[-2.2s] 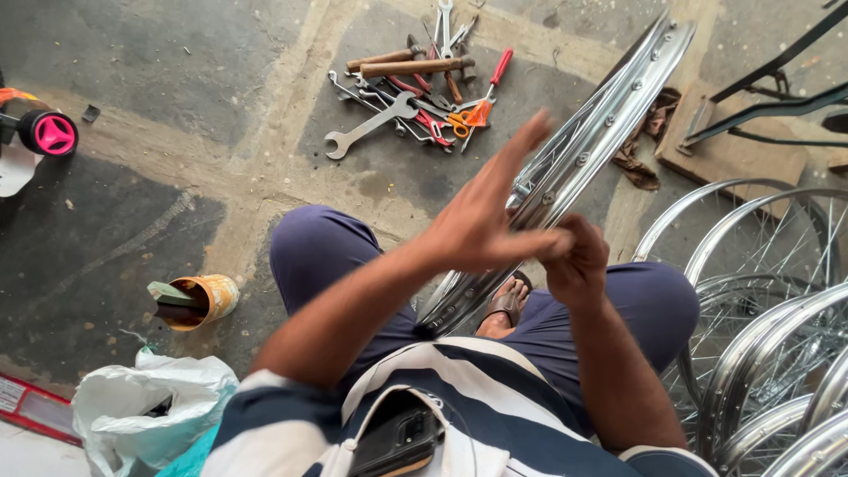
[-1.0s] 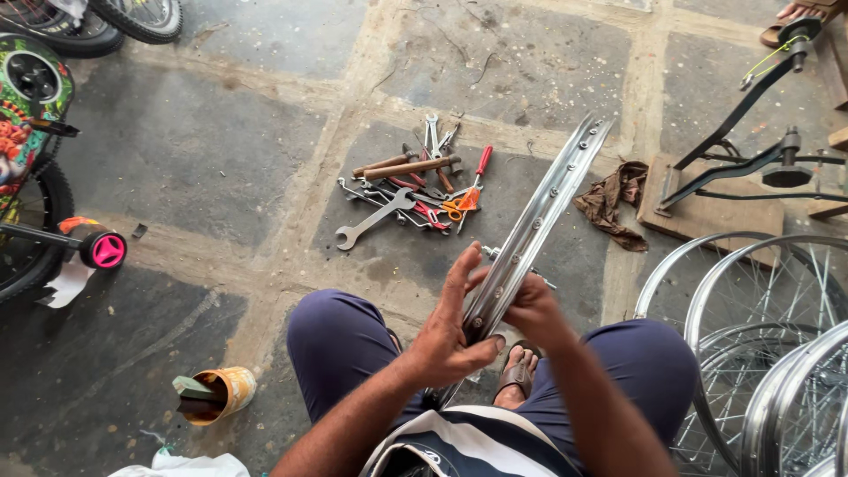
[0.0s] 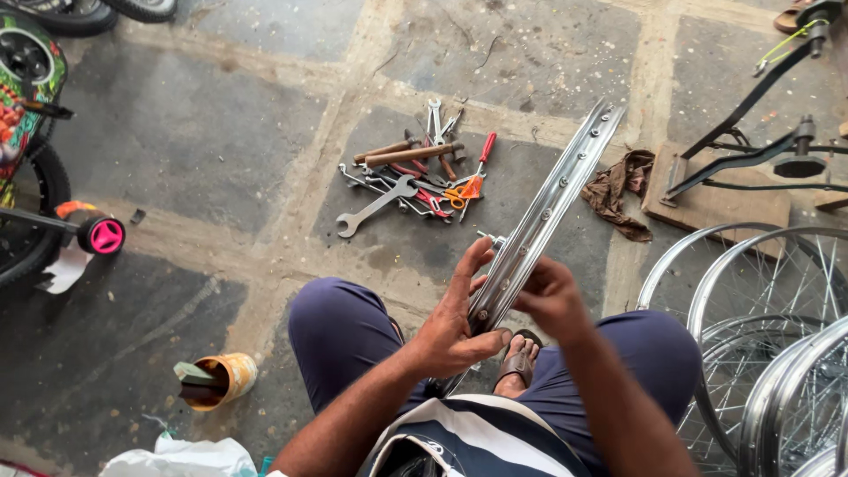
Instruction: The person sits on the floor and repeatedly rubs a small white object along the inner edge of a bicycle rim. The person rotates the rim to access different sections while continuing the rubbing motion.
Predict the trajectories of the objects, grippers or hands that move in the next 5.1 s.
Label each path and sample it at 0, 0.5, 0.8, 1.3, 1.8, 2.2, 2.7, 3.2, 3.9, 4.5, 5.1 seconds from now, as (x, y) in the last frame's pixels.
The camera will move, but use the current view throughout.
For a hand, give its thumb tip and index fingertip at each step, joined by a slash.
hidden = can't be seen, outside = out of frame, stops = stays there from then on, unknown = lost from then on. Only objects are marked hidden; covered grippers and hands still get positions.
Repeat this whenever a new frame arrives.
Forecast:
chrome spoked bicycle wheel rim: (537, 225) (543, 222) (538, 219) (538, 209) (539, 207) (538, 210) (536, 210) (542, 213) (536, 214) (521, 218) (536, 209)
left hand: (501, 335)/(479, 239) (501, 338)/(486, 237) (499, 337)/(472, 235) (491, 334)/(470, 230) (489, 330)/(469, 228) (497, 331)/(468, 232) (491, 331)/(465, 232) (490, 332)/(471, 232) (493, 335)/(469, 237) (510, 285)/(500, 181) (494, 327)/(473, 230)
right hand: (508, 285)/(502, 253) (507, 291)/(520, 255) (530, 298)/(505, 273) (503, 305)/(506, 268) (506, 264)/(520, 242) (494, 272)/(489, 254) (485, 285)/(502, 273) (517, 269)/(526, 250) (516, 294)/(497, 266) (523, 284)/(519, 267) (539, 271)/(529, 260)

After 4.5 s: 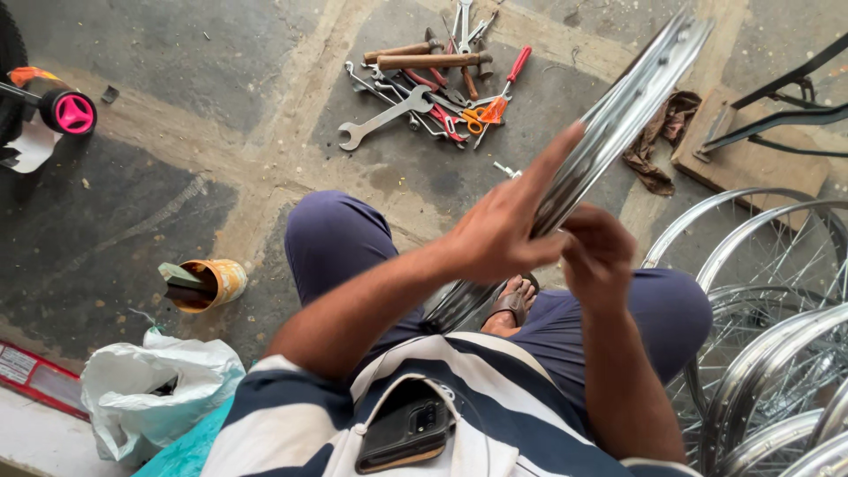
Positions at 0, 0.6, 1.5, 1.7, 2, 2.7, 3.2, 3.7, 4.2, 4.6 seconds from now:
chrome spoked bicycle wheel rim: (579, 166) (603, 156) (596, 177) (597, 177) (597, 178) (601, 161) (605, 162) (604, 161) (595, 173) (581, 187)
left hand: (555, 240)/(570, 117) (528, 282)/(530, 171) (417, 206)/(447, 210) (404, 196)/(434, 208) (393, 150)/(422, 162) (565, 298)/(530, 158) (560, 303)/(523, 158) (560, 302)/(530, 161) (571, 256)/(577, 142) (527, 285)/(528, 186)
right hand: (563, 240)/(561, 220) (586, 228)/(578, 215) (532, 228)/(532, 219) (548, 231)/(549, 213) (565, 241)/(562, 213) (559, 247)/(562, 207) (545, 234)/(547, 197) (550, 248)/(561, 228) (589, 233)/(603, 218) (555, 221)/(537, 208)

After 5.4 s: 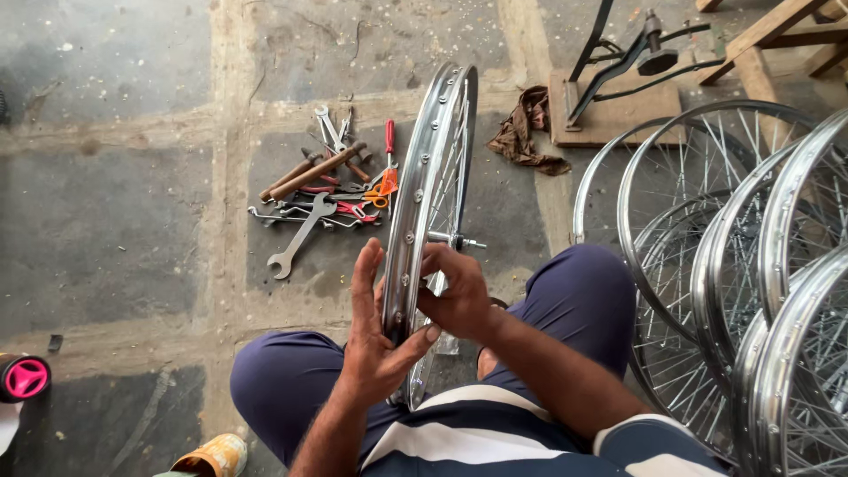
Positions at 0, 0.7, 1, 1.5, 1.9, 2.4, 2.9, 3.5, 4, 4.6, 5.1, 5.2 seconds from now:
chrome spoked bicycle wheel rim: (427, 225) (411, 207) (421, 197) (421, 202) (419, 200) (427, 213) (423, 227) (428, 221) (425, 200) (415, 214) (405, 216) (404, 212)
left hand: (433, 330)/(365, 248) (432, 325)/(353, 243) (437, 326)/(362, 242) (439, 325)/(364, 243) (438, 329)/(366, 244) (439, 338)/(381, 252) (432, 274)/(386, 188) (431, 312)/(385, 233) (433, 313)/(378, 229) (430, 316)/(360, 232) (418, 326)/(350, 243) (417, 328)/(353, 241)
right hand: (414, 291)/(413, 266) (410, 275)/(408, 246) (438, 264)/(423, 244) (427, 266)/(419, 245) (444, 275)/(423, 247) (438, 279)/(400, 264) (434, 279)/(414, 267) (434, 279)/(438, 257) (428, 266)/(427, 232) (439, 271)/(429, 245) (432, 274)/(428, 257) (415, 269)/(414, 246)

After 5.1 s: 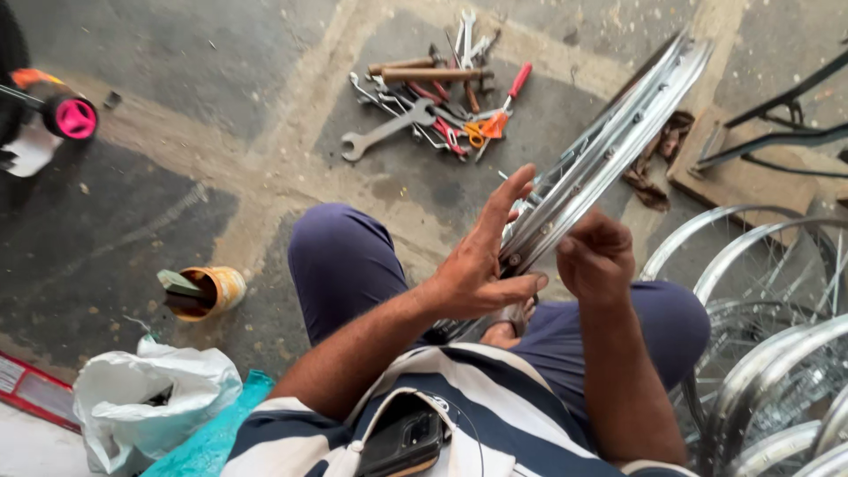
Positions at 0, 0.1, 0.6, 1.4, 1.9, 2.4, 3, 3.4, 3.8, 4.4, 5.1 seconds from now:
chrome spoked bicycle wheel rim: (586, 175) (587, 170) (585, 176) (582, 170) (586, 170) (588, 171) (590, 167) (601, 165) (599, 173) (596, 165) (597, 164)
right hand: (566, 243)/(572, 226) (549, 230)/(565, 208) (543, 241)/(553, 227) (577, 212)/(560, 203) (539, 242)/(530, 211) (545, 237)/(558, 204) (529, 237)/(557, 223) (544, 220)/(558, 205) (544, 220)/(568, 201) (542, 236)/(549, 200) (550, 248)/(536, 214)

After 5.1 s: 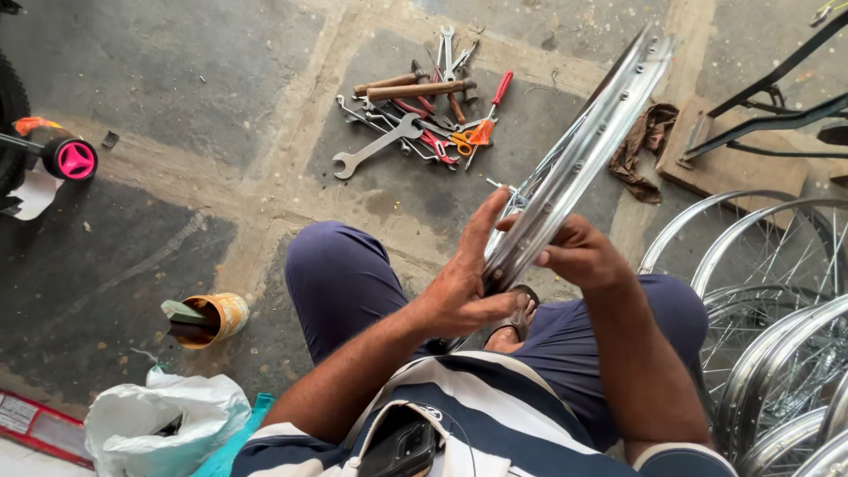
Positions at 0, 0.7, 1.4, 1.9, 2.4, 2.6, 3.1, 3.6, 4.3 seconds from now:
chrome spoked bicycle wheel rim: (563, 179) (551, 188) (558, 178) (558, 181) (571, 181) (580, 177) (575, 189) (571, 182) (554, 209)
left hand: (516, 303)/(496, 196) (506, 299)/(507, 199) (506, 305)/(494, 194) (504, 305)/(490, 198) (510, 307)/(505, 199) (511, 306)/(503, 196) (516, 316)/(508, 210) (513, 303)/(522, 209) (518, 308)/(514, 224)
right hand: (530, 262)/(514, 229) (552, 264)/(563, 245) (559, 241)/(548, 217) (531, 252)/(523, 216) (540, 248)/(543, 219) (523, 245)/(533, 221) (526, 236)/(555, 251) (581, 216)/(552, 205) (543, 261)/(536, 208)

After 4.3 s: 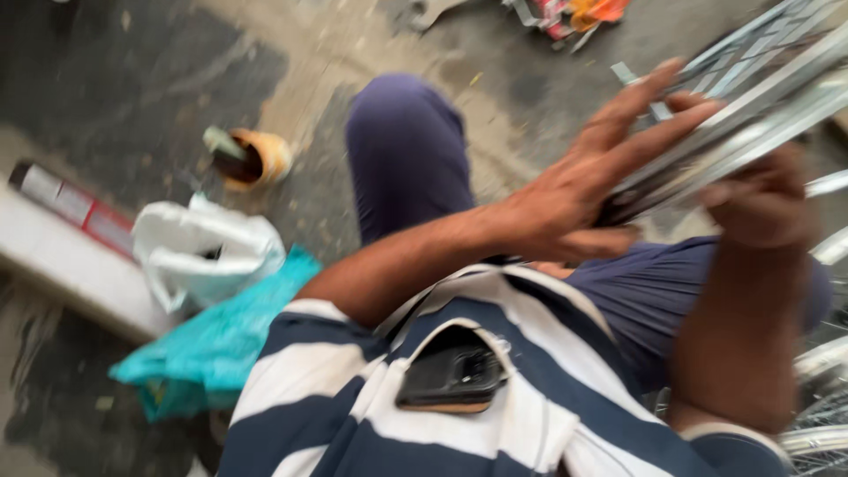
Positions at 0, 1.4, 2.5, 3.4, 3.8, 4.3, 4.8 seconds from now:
chrome spoked bicycle wheel rim: (735, 113) (708, 118) (712, 128) (701, 123) (783, 78) (784, 96) (736, 88)
left hand: (620, 231)/(685, 120) (470, 213)/(483, 187) (521, 390)/(588, 319) (634, 326)/(705, 189) (637, 249)/(655, 104) (650, 252)/(693, 122) (644, 204)/(702, 66)
right hand: (675, 182)/(697, 108) (595, 188)/(622, 162) (585, 201)/(616, 177) (593, 208)/(634, 173) (620, 173)/(656, 178) (651, 205)/(634, 181) (692, 175)/(720, 149)

